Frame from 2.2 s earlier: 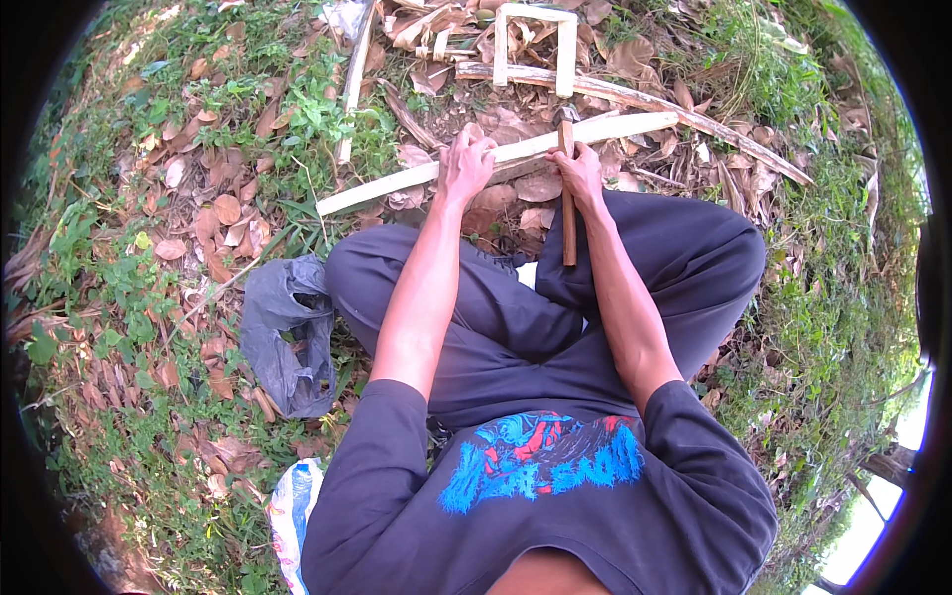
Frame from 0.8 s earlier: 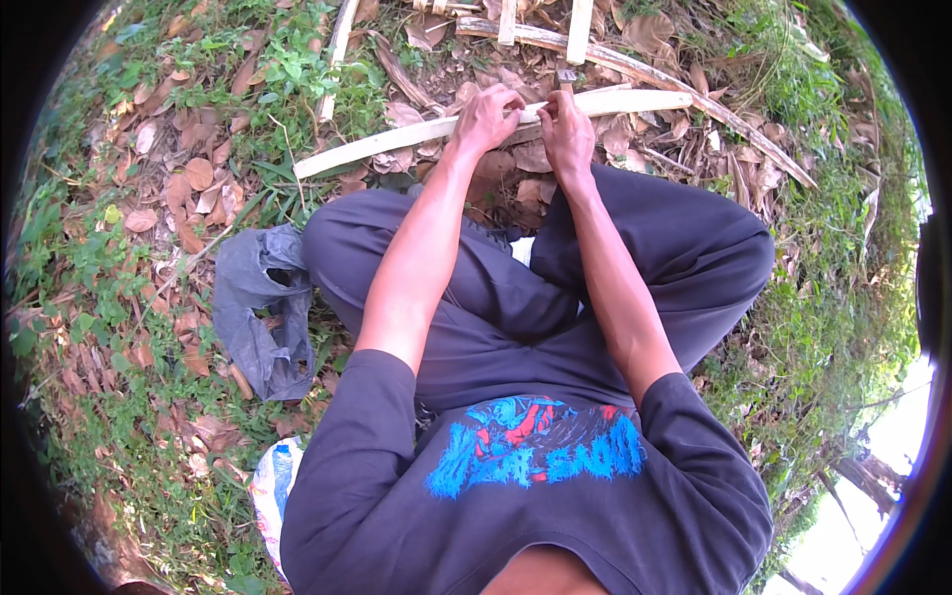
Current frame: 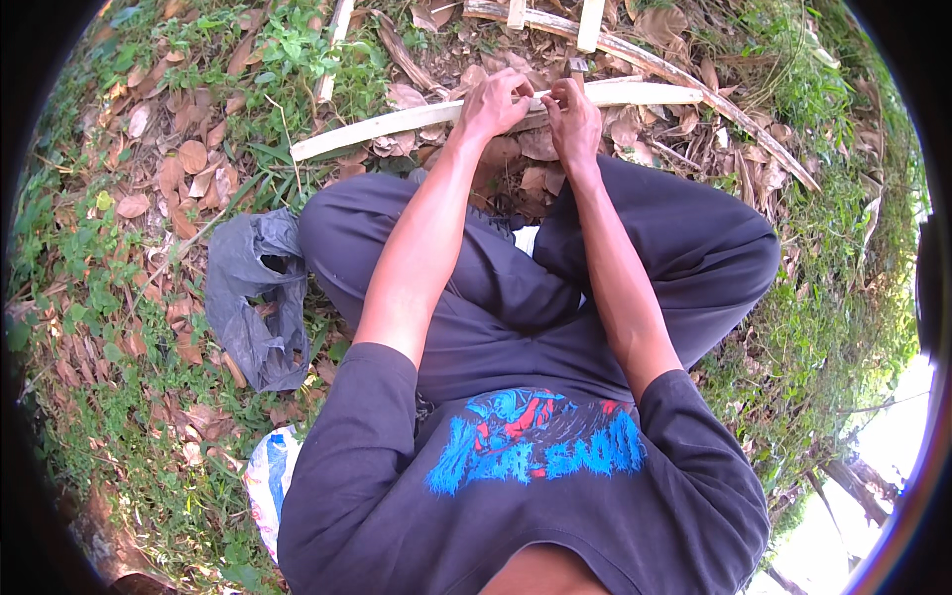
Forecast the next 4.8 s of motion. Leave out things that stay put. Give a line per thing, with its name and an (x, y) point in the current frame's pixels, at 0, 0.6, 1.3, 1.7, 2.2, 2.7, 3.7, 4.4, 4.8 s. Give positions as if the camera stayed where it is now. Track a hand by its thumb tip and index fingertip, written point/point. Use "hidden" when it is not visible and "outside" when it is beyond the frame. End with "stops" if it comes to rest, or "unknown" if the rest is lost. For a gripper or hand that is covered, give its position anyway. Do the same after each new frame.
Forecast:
wooden-handled claw hammer: (579, 128) (579, 128) (579, 128) (579, 128) (588, 147) (613, 202) (616, 199) (611, 205) (609, 206)
long pale wooden strip: (498, 104) (499, 104) (502, 106) (503, 106) (511, 108) (518, 104) (520, 80) (523, 80) (513, 85)
left hand: (529, 98)/(528, 92) (531, 99)/(529, 94) (546, 99)/(549, 91) (545, 97)/(547, 87) (546, 100)/(547, 94) (528, 101)/(536, 92) (505, 59)/(503, 51) (521, 65)/(519, 57) (507, 66)/(503, 61)
right hand: (544, 97)/(555, 93) (549, 96)/(556, 92) (550, 97)/(553, 92) (554, 94)/(565, 85) (578, 123)/(585, 137) (600, 185)/(597, 201) stops

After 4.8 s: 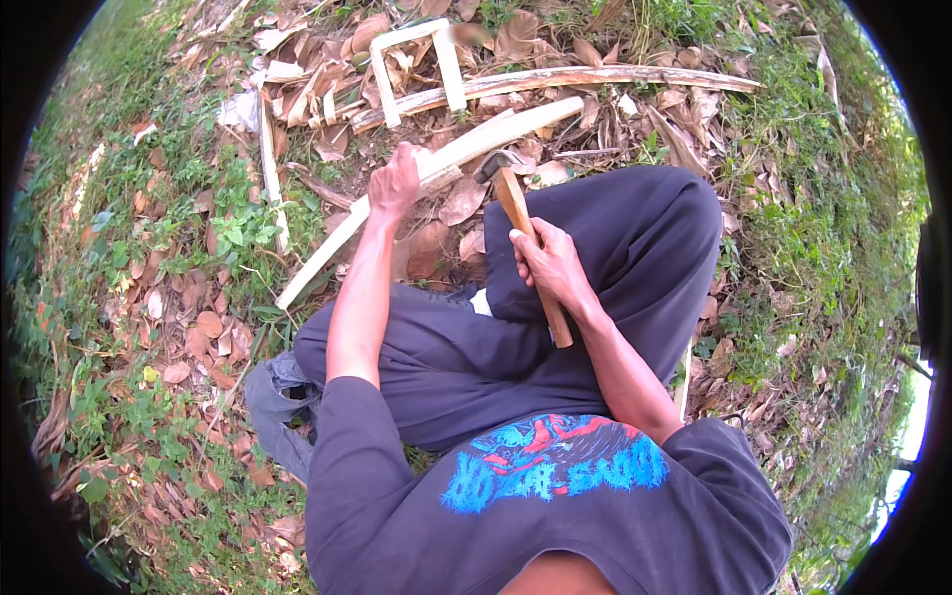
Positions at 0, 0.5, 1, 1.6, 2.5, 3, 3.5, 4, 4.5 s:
wooden-handled claw hammer: (530, 242) (529, 244) (533, 245) (489, 217) (499, 232) (500, 233) (499, 234) (499, 234) (490, 222)
shorter pale wooden strip: (344, 234) (343, 220) (340, 212) (347, 233) stops
left hand: (411, 156)/(407, 152) (390, 151)/(385, 152) (370, 147)/(366, 150) (413, 158)/(407, 157) (426, 161)/(419, 155) stops
right hand: (513, 232)/(517, 247) (513, 231)/(517, 247) (518, 232)/(523, 249) (474, 204)/(477, 215) (484, 219)/(488, 232) (485, 220)/(489, 233) (484, 221)/(491, 236) (484, 221)/(491, 236) (469, 219)/(482, 217)

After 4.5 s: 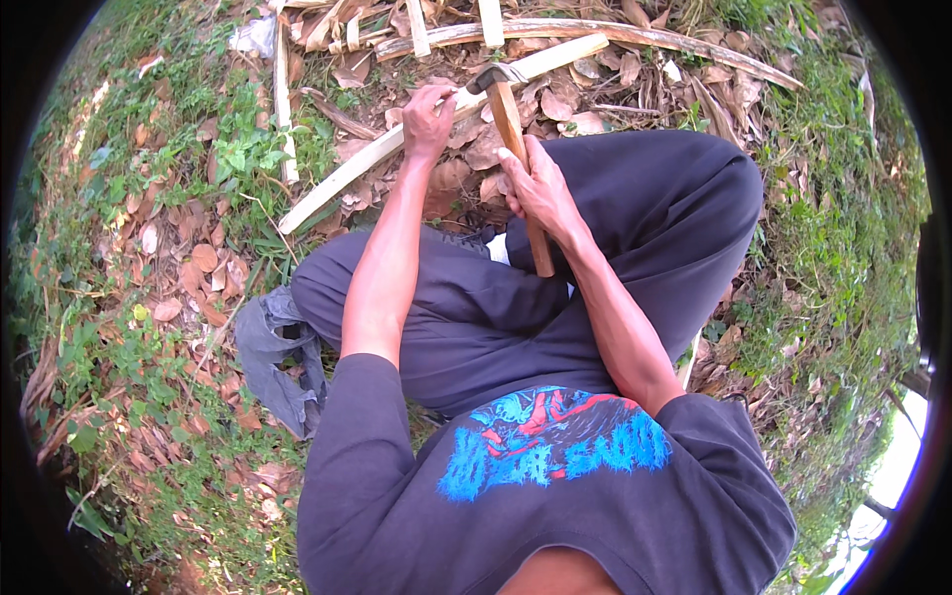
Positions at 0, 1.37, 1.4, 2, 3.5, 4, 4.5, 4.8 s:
wooden-handled claw hammer: (519, 164) (510, 154) (510, 155) (512, 150) (506, 149) (504, 168) stops
small metal nail: (446, 100) (460, 93) (459, 93) (463, 91) (462, 97) (460, 100) hidden hidden
right hand: (497, 157)/(510, 158) (488, 147)/(503, 154) (488, 148)/(503, 155) (487, 142)/(506, 154) (483, 142)/(502, 151) (483, 153)/(501, 161) stops

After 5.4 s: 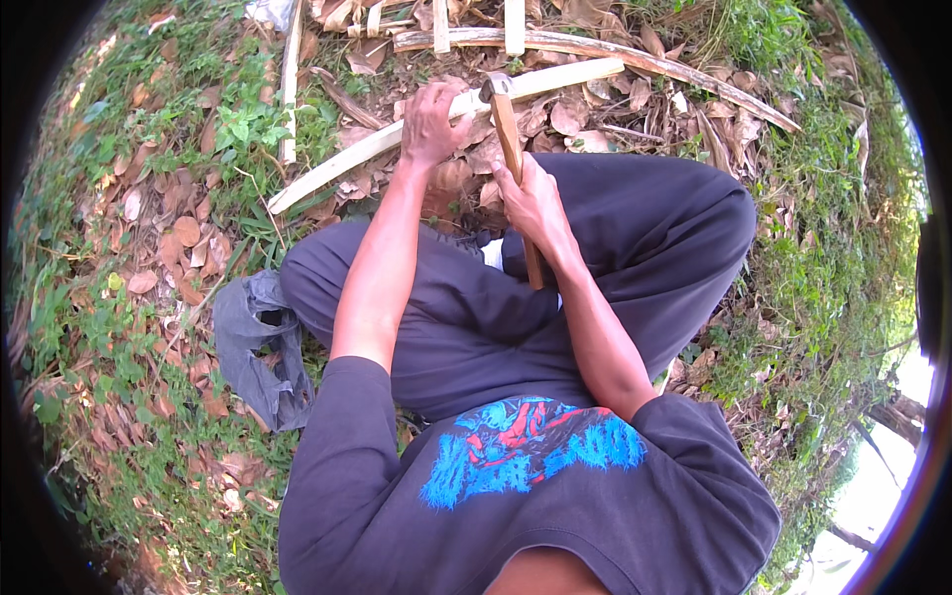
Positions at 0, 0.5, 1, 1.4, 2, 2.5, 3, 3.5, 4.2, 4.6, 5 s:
wooden-handled claw hammer: (516, 174) (522, 177) (527, 163) (524, 157) (515, 157) (514, 150) (534, 161) (528, 161) (519, 167) stops
right hand: (497, 165)/(508, 175) (503, 167)/(514, 177) (501, 154)/(518, 164) (495, 151)/(514, 160) (491, 152)/(515, 152) (492, 148)/(515, 148) (508, 154)/(525, 165) (505, 150)/(517, 165) (496, 154)/(510, 171) stops

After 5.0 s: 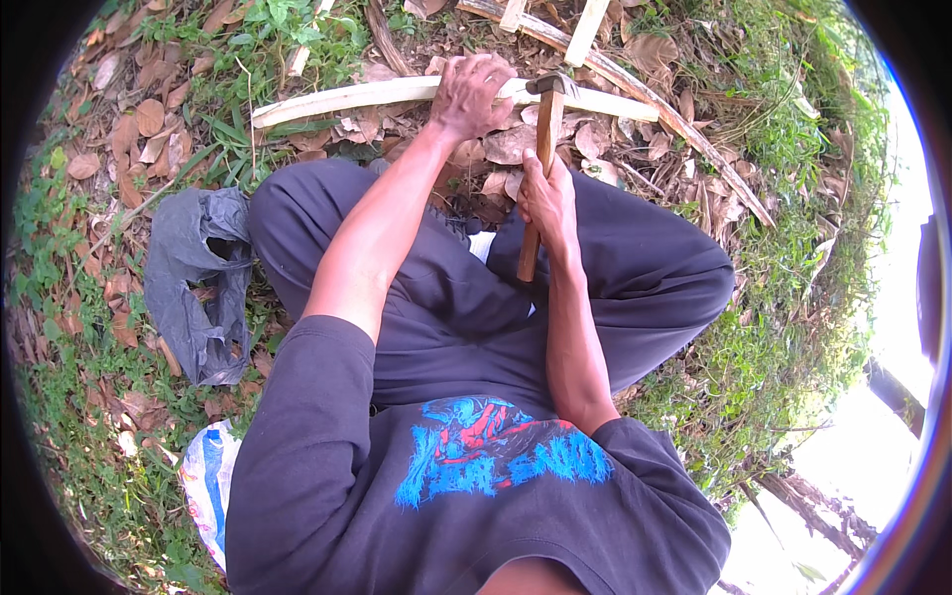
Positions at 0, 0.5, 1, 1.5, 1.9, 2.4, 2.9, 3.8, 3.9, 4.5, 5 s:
wooden-handled claw hammer: (541, 170) (540, 169) (544, 170) (548, 163) (538, 169) (535, 168) (527, 168) (540, 163) (531, 165) (541, 172) (553, 195)
left hand: (512, 98)/(509, 73) (517, 91)/(520, 82) (517, 90)/(519, 84) (517, 91)/(519, 83) (514, 91)/(513, 87) (514, 89)/(513, 86) (514, 91)/(512, 87) (513, 91)/(513, 88) (512, 91)/(512, 86) (517, 98)/(515, 74) (489, 108)/(486, 75)
right hand: (525, 150)/(527, 169) (526, 149)/(527, 168) (528, 153)/(530, 172) (530, 147)/(533, 163) (521, 151)/(529, 167) (519, 152)/(523, 169) (513, 153)/(521, 169) (523, 147)/(530, 158) (517, 150)/(525, 163) (528, 162)/(533, 174) (531, 181)/(535, 189)

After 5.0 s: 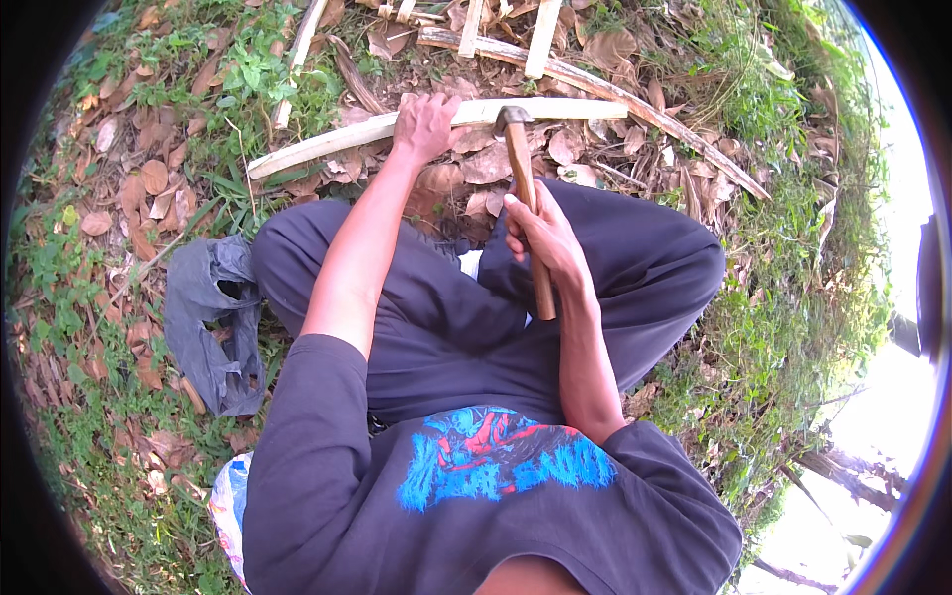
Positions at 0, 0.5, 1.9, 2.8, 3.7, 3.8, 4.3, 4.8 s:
wooden-handled claw hammer: (528, 205) (533, 214) (517, 160) (523, 179) (538, 192) (535, 190) (504, 180) (493, 188)
long pale wooden strip: (436, 118) (432, 119) (428, 120) (431, 120) (460, 114) (464, 111) (456, 113) (453, 114)
shorter pale wooden strip: (342, 138) (338, 141) (335, 144) (337, 142) (361, 135) (366, 130) (359, 133) (355, 134)
left hand: (465, 133)/(457, 102) (476, 129)/(454, 105) (473, 126)/(459, 96) (475, 127)/(460, 99) (472, 114)/(472, 108) stops
right hand: (504, 195)/(511, 202) (510, 212)/(518, 211) (498, 159)/(513, 175) (503, 175)/(516, 196) (526, 177)/(526, 197) (523, 177)/(520, 197) (492, 178)/(496, 189) (482, 187)/(491, 195)

